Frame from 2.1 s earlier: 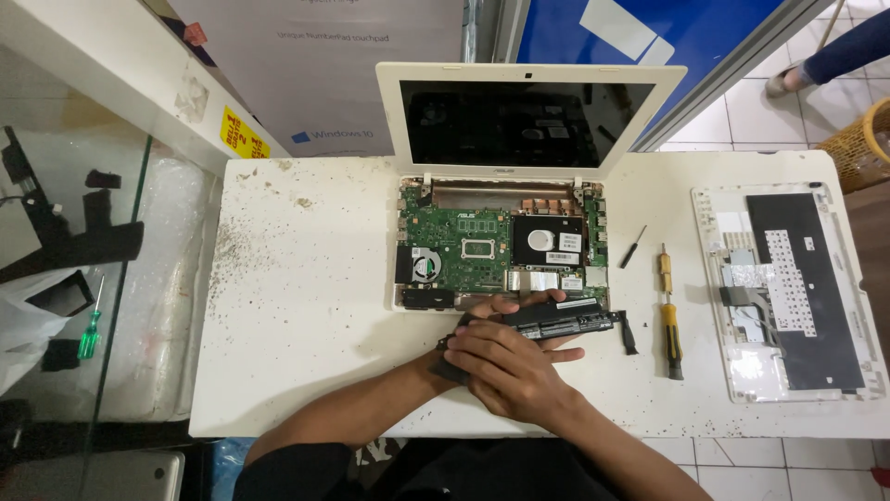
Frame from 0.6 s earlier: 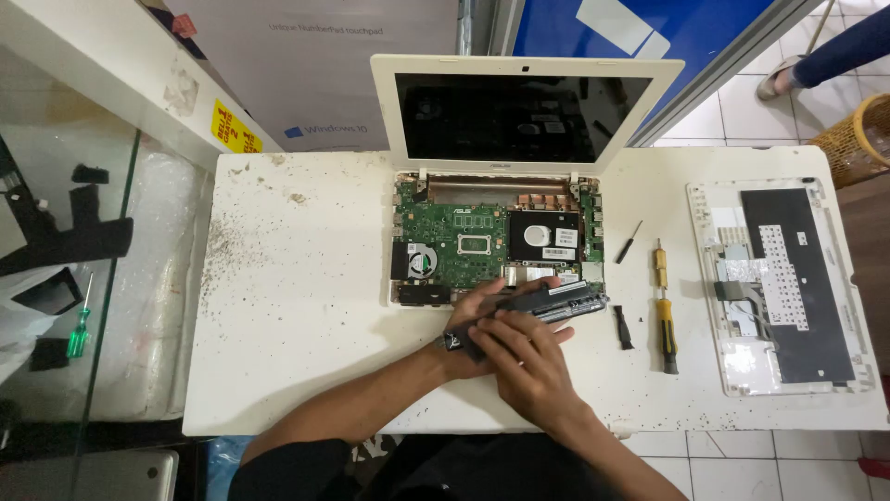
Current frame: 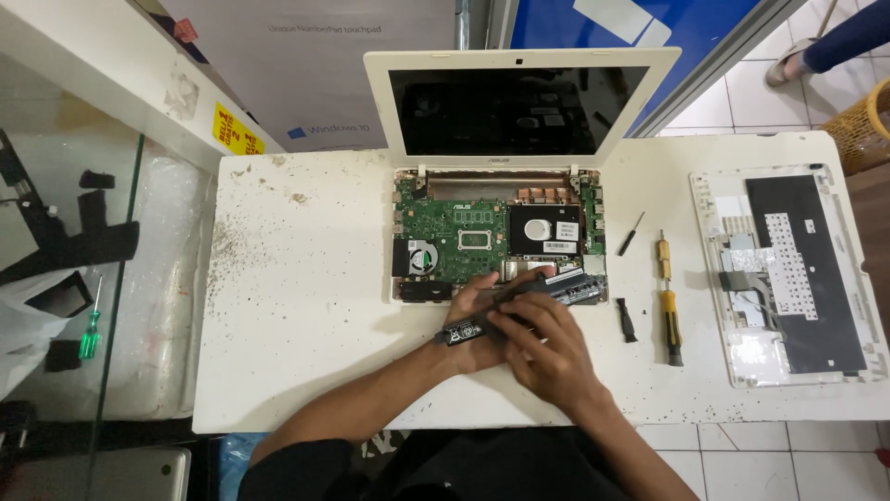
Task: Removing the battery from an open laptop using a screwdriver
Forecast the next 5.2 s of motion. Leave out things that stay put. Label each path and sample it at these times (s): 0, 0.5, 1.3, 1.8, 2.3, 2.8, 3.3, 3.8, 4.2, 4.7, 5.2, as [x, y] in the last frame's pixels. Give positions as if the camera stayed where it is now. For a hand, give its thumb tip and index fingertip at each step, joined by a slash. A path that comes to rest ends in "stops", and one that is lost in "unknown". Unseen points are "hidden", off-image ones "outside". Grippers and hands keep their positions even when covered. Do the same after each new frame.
small black wiping cloth: [495, 320] [517, 307] [501, 324] [481, 332] [510, 322] [525, 315] [514, 323] [515, 320] [458, 349] stops
left hand: [496, 271]/[547, 265] [496, 277]/[550, 273] [495, 297]/[542, 272] [480, 287]/[522, 273] [492, 289]/[536, 275] [491, 285]/[535, 269] [497, 291]/[542, 281] [496, 282]/[539, 279] [496, 290]/[541, 280] [498, 299]/[537, 275] [492, 292]/[529, 270]
right hand: [508, 328]/[489, 319] [530, 323]/[513, 312] [498, 340]/[490, 331] [484, 344]/[474, 342] [499, 339]/[491, 330] [513, 325]/[506, 320] [508, 330]/[509, 327] [505, 335]/[501, 334] [470, 350]/[459, 343] [467, 355]/[465, 347] [471, 353]/[459, 342]

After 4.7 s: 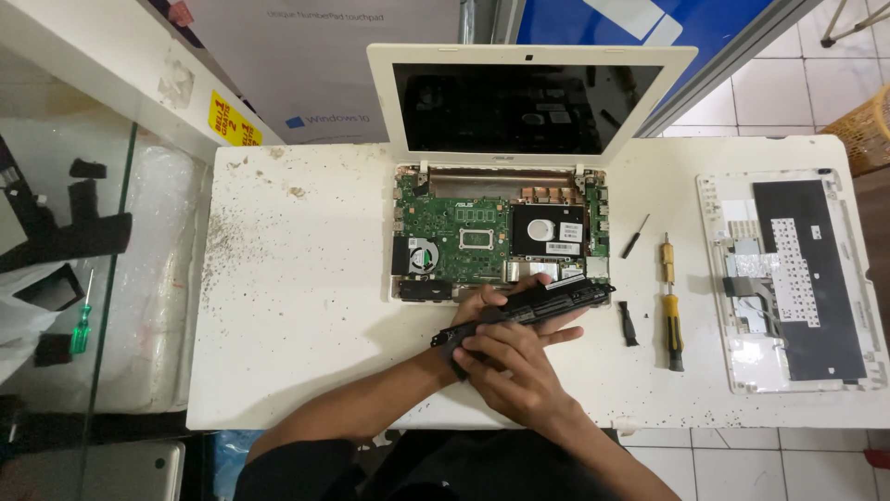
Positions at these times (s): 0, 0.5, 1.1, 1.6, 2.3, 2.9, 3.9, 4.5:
small black wiping cloth: [459, 355] [456, 350] [473, 350] [514, 332] [481, 341] [487, 335] [500, 333] [510, 315]
left hand: [501, 301]/[541, 278] [494, 294]/[534, 272] [491, 294]/[535, 270] [493, 288]/[540, 259] [498, 294]/[544, 269] [493, 289]/[542, 266] [498, 301]/[553, 273] [498, 292]/[549, 266]
right hand: [469, 360]/[467, 352] [472, 357]/[460, 346] [486, 353]/[472, 345] [507, 338]/[497, 336] [496, 347]/[486, 343] [496, 336]/[493, 345] [518, 339]/[501, 332] [516, 336]/[502, 322]

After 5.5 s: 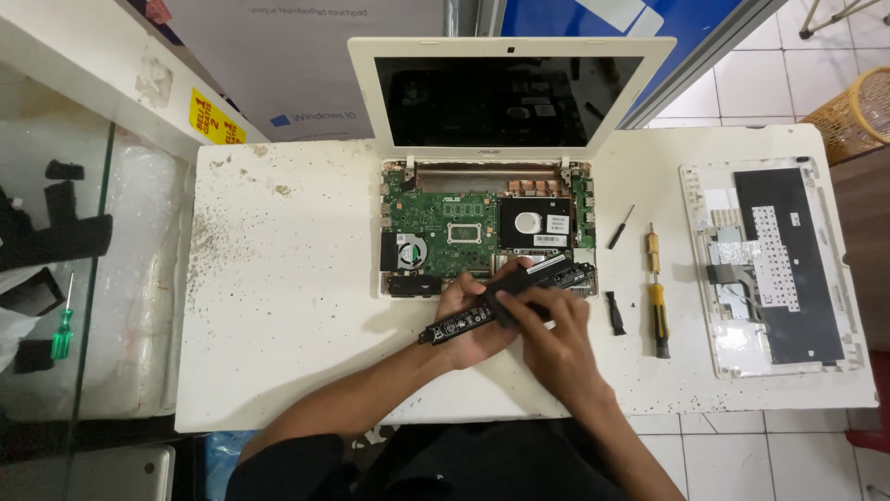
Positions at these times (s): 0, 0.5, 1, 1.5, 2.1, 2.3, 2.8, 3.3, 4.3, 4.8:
small black wiping cloth: [508, 298] [522, 289] [537, 287] [542, 290] [512, 301] [509, 301] [526, 295] [534, 298] stops
left hand: [477, 288]/[525, 259] [478, 289]/[534, 261] [476, 293]/[530, 264] [485, 303]/[531, 266] [485, 303]/[531, 271] [482, 301]/[528, 268] [482, 299]/[532, 268] [482, 301]/[532, 270] [483, 303]/[536, 274] [489, 301]/[540, 274]
right hand: [524, 313]/[502, 302] [530, 306]/[517, 296] [547, 301]/[531, 288] [554, 301]/[537, 287] [528, 319]/[509, 305] [524, 320]/[505, 308] [541, 313]/[521, 301] [548, 312]/[527, 300] [535, 318]/[529, 313] [539, 314]/[530, 312]

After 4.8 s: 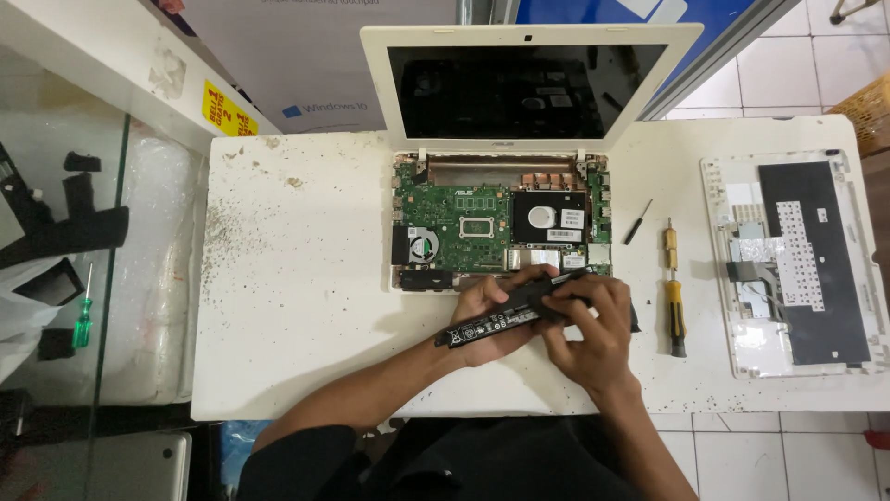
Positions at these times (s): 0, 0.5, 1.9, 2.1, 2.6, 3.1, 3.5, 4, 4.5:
small black wiping cloth: [549, 299] [552, 293] [550, 302] [500, 318] [505, 331] [473, 347] [474, 348] [450, 352] [456, 355]
left hand: [500, 295]/[554, 268] [499, 294]/[552, 269] [503, 295]/[553, 274] [503, 296]/[549, 275] [508, 298]/[558, 280] [512, 303]/[561, 286] [516, 302]/[568, 291] [514, 290]/[565, 285] [512, 288]/[557, 285]
right hand: [552, 309]/[543, 307] [560, 307]/[546, 297] [560, 306]/[547, 301] [514, 329]/[496, 322] [525, 338]/[506, 330] [492, 359]/[479, 342] [484, 352]/[477, 339] [462, 357]/[451, 337] [469, 370]/[456, 345]

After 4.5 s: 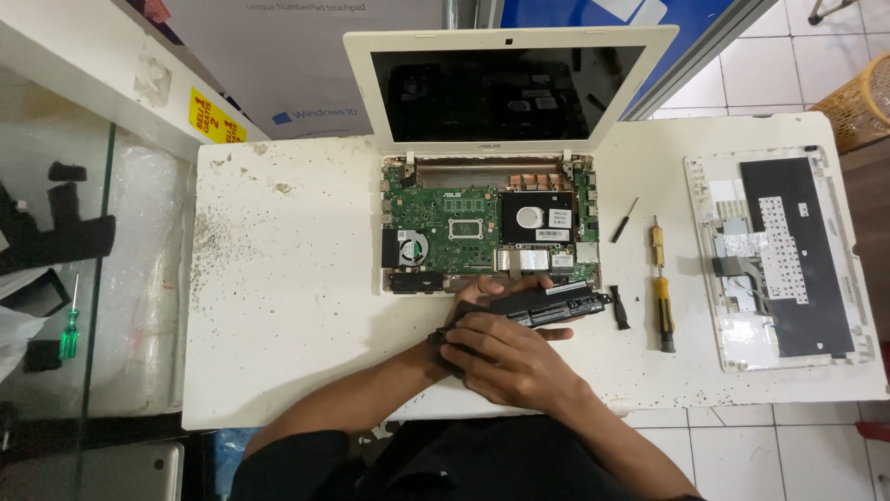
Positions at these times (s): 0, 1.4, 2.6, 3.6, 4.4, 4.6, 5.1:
small black wiping cloth: [446, 356] [506, 309] [534, 317] [586, 297] [572, 317] [599, 286] [558, 294]
left hand: [501, 288]/[545, 284] [506, 290]/[552, 278] [478, 297]/[538, 270] [475, 292]/[533, 269] [479, 296]/[539, 272] stops
right hand: [460, 371]/[446, 346] [504, 344]/[496, 328] [538, 331]/[534, 333] [578, 306]/[576, 321] [574, 321]/[566, 329] [589, 301]/[578, 309] [569, 304]/[558, 302]

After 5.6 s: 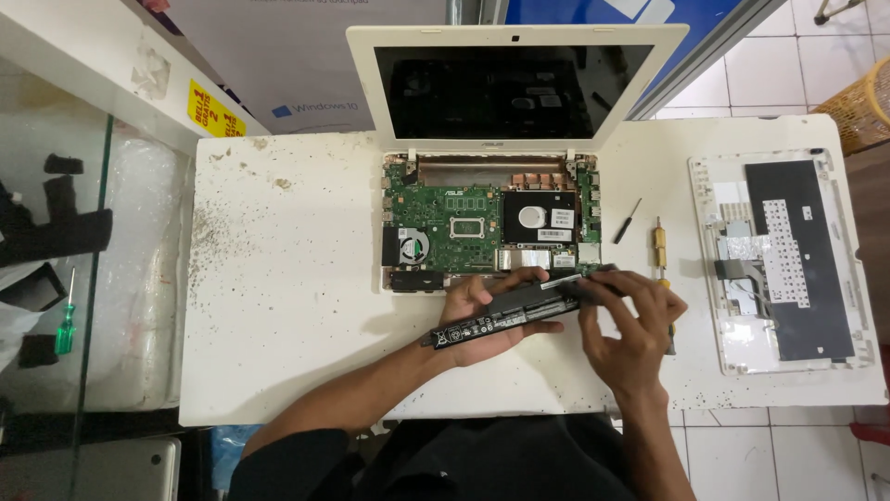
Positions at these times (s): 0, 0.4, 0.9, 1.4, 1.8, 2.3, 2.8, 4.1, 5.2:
small black wiping cloth: [591, 285] [580, 293] [557, 308] [574, 292] [604, 288] [613, 295] [634, 286] stops
right hand: [585, 296]/[574, 292] [583, 296]/[576, 297] [566, 305]/[562, 300] [589, 288]/[581, 279] [617, 285]/[603, 280] [639, 285]/[616, 281] [623, 293]/[606, 295] [623, 293]/[610, 306] [629, 295]/[613, 310]

